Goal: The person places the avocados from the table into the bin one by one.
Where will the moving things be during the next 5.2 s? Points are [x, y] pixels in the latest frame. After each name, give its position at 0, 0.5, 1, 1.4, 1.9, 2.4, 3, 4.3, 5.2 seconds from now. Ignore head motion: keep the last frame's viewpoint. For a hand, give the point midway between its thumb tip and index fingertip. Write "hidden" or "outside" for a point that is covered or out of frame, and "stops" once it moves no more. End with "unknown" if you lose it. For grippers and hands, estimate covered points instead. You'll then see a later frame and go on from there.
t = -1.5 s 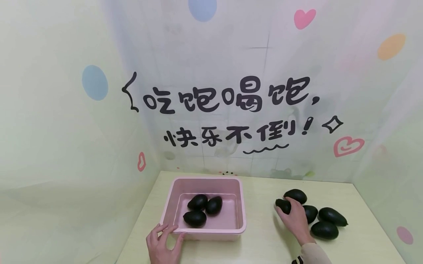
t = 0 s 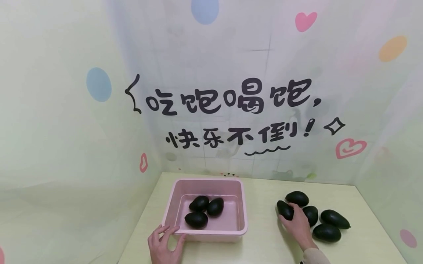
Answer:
dark green avocado: [286, 210] [286, 210] [286, 211] [286, 211] [286, 210] [285, 210] [283, 208] [280, 204] [276, 203]
right hand: [279, 209] [279, 209] [280, 210] [279, 211] [279, 210] [278, 209] [275, 207] [273, 203] [269, 201]

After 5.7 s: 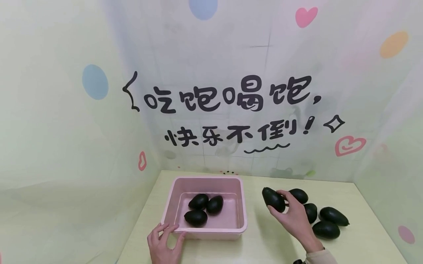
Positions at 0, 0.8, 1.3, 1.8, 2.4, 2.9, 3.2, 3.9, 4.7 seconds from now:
dark green avocado: [274, 199] [269, 198] [266, 198] [260, 198] [255, 199] [250, 201] [246, 203] [240, 205] [218, 221]
right hand: [266, 198] [262, 197] [259, 196] [253, 197] [247, 198] [242, 201] [238, 202] [232, 204] [227, 202]

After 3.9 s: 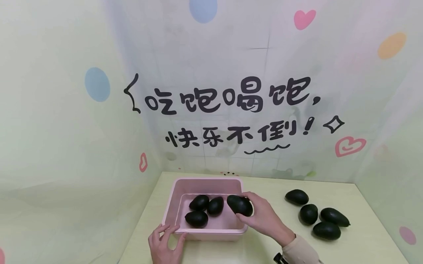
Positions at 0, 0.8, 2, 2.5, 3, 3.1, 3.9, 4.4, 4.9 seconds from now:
dark green avocado: [240, 205] [218, 221] stops
right hand: [232, 204] [227, 203] [234, 204] [236, 205] [239, 206] [240, 207] [244, 206] [246, 206] [249, 207]

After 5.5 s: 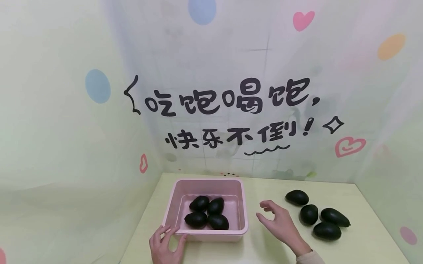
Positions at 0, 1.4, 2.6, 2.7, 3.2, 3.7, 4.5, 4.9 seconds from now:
right hand: [252, 209] [266, 211] [284, 213] [287, 214] [297, 212] [311, 213] [317, 216] [318, 220]

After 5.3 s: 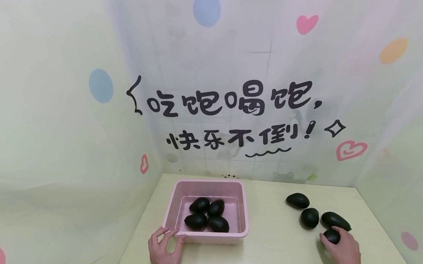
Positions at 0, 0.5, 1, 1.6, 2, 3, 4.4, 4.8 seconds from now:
dark green avocado: [331, 237] [328, 240] [327, 241] [326, 241] [323, 240] [316, 234] [303, 229] [299, 227]
right hand: [321, 230] [318, 235] [317, 235] [315, 234] [311, 232] [304, 226] [288, 223] [284, 221]

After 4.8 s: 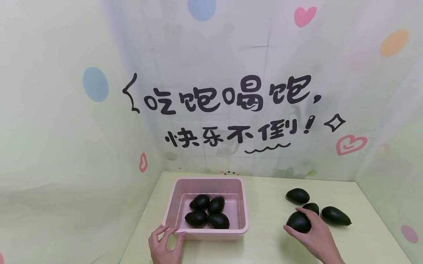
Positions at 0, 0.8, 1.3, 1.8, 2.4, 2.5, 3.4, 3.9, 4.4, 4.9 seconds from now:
dark green avocado: [299, 222] [291, 222] [287, 220] [282, 217] [275, 214] [273, 213] [263, 210] [258, 207] [252, 212] [249, 211]
right hand: [284, 216] [275, 216] [272, 215] [267, 212] [260, 210] [258, 210] [249, 207] [244, 205] [239, 209] [235, 208]

